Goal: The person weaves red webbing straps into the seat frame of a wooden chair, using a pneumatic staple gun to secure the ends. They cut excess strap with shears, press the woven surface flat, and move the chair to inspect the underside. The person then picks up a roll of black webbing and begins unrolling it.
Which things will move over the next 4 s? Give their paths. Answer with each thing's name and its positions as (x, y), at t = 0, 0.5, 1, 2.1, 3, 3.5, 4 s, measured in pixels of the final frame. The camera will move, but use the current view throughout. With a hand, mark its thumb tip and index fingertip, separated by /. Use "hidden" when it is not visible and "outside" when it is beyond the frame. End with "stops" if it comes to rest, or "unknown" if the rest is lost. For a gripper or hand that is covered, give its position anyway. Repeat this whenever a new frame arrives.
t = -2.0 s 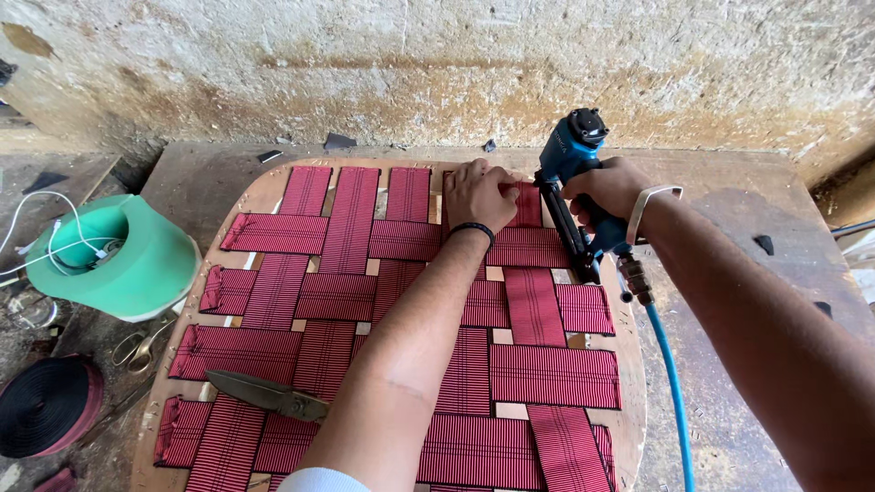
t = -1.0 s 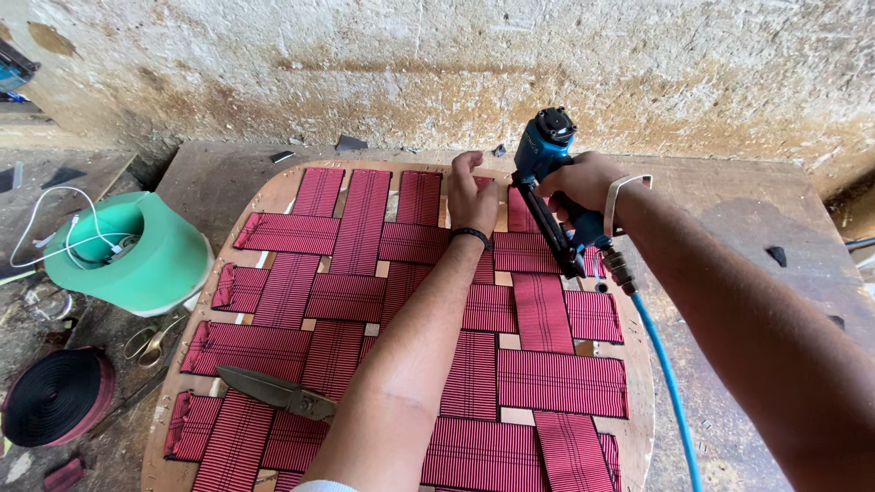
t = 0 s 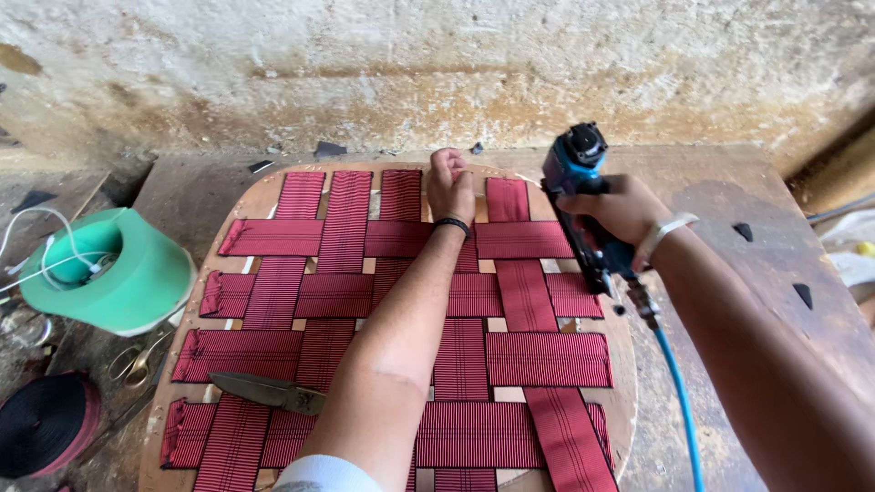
blue pneumatic staple gun: (585, 202) (676, 381) (671, 484) outside stops
long loose red webbing strap: (567, 440) (567, 440) (567, 440) outside (536, 452) (515, 426) (524, 437)
left hand: (463, 175)/(456, 156) (517, 228)/(498, 188) (579, 474)/(541, 407) (540, 370)/(558, 371) (534, 352)/(546, 367) (519, 347)/(532, 350) (527, 348)/(534, 356)
right hand: (566, 206)/(577, 219) (655, 388)/(659, 374) (601, 474)/(608, 436) outside outside/(585, 407) (599, 459)/(564, 383) (601, 366)/(609, 351)

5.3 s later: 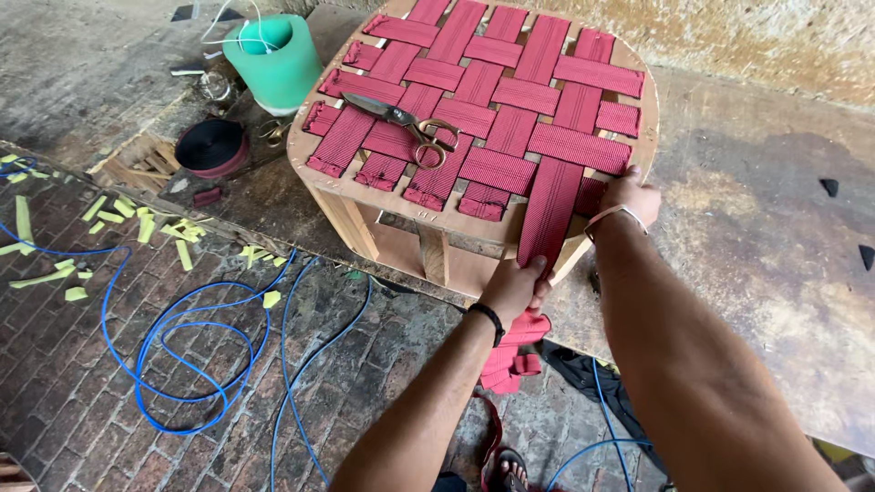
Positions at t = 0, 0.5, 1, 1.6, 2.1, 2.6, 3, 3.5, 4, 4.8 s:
blue pneumatic staple gun: (664, 292) (664, 292) (664, 292) (644, 291) (615, 255) (590, 251) (566, 249) (600, 242) (638, 152) (615, 61)
left hand: (543, 257)/(548, 281) (543, 263)/(543, 289) (543, 258)/(536, 275) (545, 252)/(542, 257) (546, 260)/(546, 263) (551, 261)/(549, 262) (555, 262)/(552, 270) (556, 259)/(557, 261) (540, 243)/(549, 257) (548, 157)/(507, 117)
right hand: (636, 166)/(638, 187) (644, 165)/(645, 183) (655, 217)/(634, 233) (618, 304)/(654, 300) (605, 282)/(605, 267) (585, 276)/(585, 264) (563, 268)/(569, 266) (599, 262)/(595, 249) (616, 180)/(623, 170) (580, 97)/(586, 62)

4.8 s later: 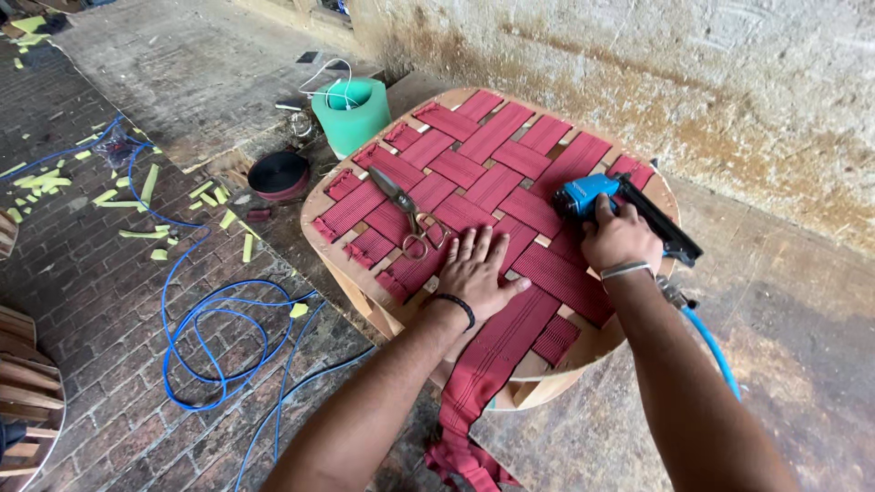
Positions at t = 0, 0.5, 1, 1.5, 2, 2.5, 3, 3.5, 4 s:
blue pneumatic staple gun: (615, 208) (612, 204) (598, 213) stops
large brass-handled shears: (406, 208) (406, 208) (406, 208) (406, 208) (406, 208) (413, 217) (429, 223) (549, 364) (559, 352)
left hand: (529, 280)/(502, 228) (527, 222)/(513, 183) (470, 224)/(497, 171) (467, 229)/(492, 179) (471, 229)/(498, 179) (487, 204)/(499, 171) (482, 207)/(497, 173) (461, 201)/(476, 178) (454, 264)/(451, 238)
right hand: (584, 227)/(601, 194) (587, 229)/(605, 191) (529, 238)/(546, 188) (465, 249)/(485, 212) (488, 250)/(500, 223) (444, 254)/(433, 231) (455, 255)/(466, 255) (554, 418)/(582, 434) (551, 412)/(575, 429)

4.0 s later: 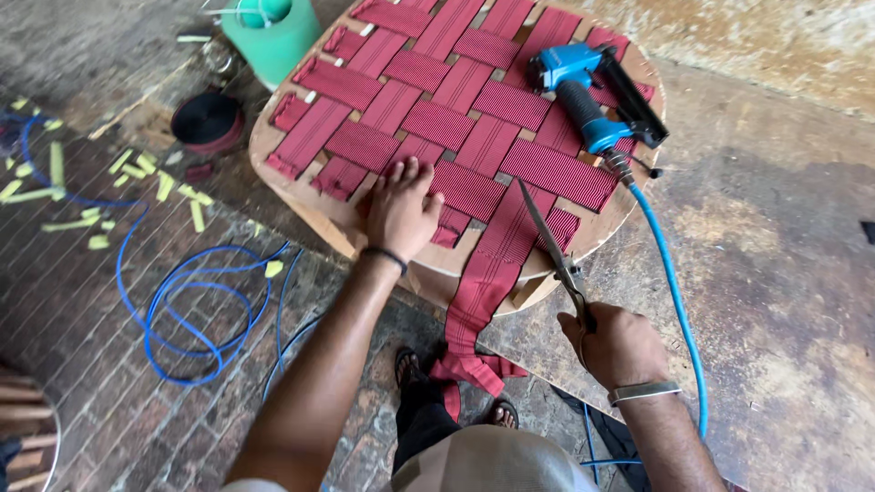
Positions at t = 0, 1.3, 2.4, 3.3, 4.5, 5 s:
blue pneumatic staple gun: (595, 96) (595, 96) (595, 96) (595, 96) (532, 328) (521, 313)
large brass-handled shears: (561, 262) (539, 292) (634, 281) (691, 312) stops
long loose red webbing strap: (473, 303) (463, 325) (477, 326) (473, 339) (399, 304) (387, 308)
left hand: (437, 194)/(428, 165) (468, 305)/(475, 314) (476, 326)/(480, 331) (499, 306)/(485, 293) (478, 254)/(461, 232) (471, 234)/(475, 212)
right hand: (561, 320)/(584, 331) (550, 334)/(585, 314) (613, 324)/(636, 327) (691, 245)/(699, 237) (530, 354)/(548, 362) (519, 339)/(537, 340)

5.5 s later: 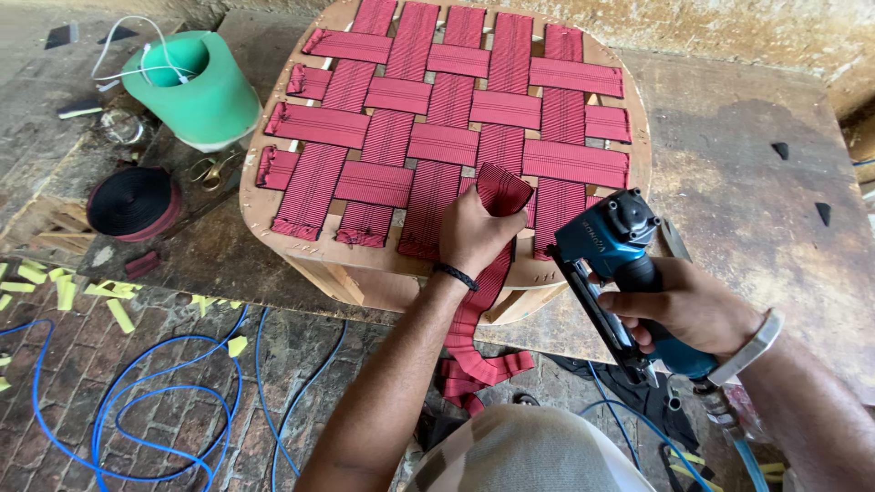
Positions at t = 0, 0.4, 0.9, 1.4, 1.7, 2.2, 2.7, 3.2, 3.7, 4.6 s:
blue pneumatic staple gun: (622, 280) (620, 276) (645, 283) (626, 282) (656, 297) (711, 345) (750, 331) (752, 295) (796, 295) (763, 290)
long loose red webbing strap: (468, 321) (469, 317) (467, 315) (466, 314) (471, 314) (471, 300) (539, 305) (638, 311) (648, 309) (638, 296)
left hand: (522, 212)/(504, 207) (521, 207)/(509, 199) (524, 210)/(508, 199) (524, 212)/(508, 201) (527, 212)/(509, 202) (528, 211)/(507, 199) (574, 216)/(551, 209) (698, 299)/(670, 255) (686, 256)/(681, 253) (649, 367)/(643, 328)
right hand: (597, 306)/(614, 309) (596, 305)/(619, 310) (620, 311)/(630, 311) (603, 311)/(613, 311) (626, 319)/(643, 320) (673, 358)/(684, 362) (724, 340)/(725, 322) (719, 317)/(736, 286) (669, 333)/(663, 329) (728, 310)/(744, 300)

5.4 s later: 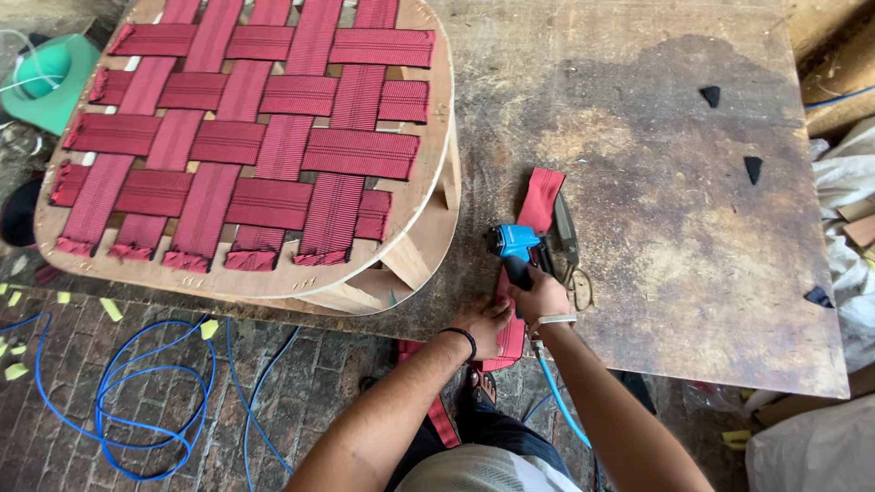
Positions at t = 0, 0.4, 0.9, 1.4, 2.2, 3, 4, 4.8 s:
blue pneumatic staple gun: (522, 260) (521, 252) (487, 290) stops
left hand: (498, 350)/(511, 306) (463, 347)/(467, 319) (253, 269)/(242, 244) (236, 268)/(200, 227) (193, 156)/(168, 107) (192, 62)/(175, 21) (190, 52)/(165, 11) (194, 110)/(172, 57)
right hand: (508, 289)/(523, 271) (499, 281)/(524, 262) (399, 186)/(397, 170) (248, 197)/(266, 122) (197, 181)/(237, 103) (175, 102)/(191, 47) (198, 96)/(197, 35) (202, 161)/(184, 58)

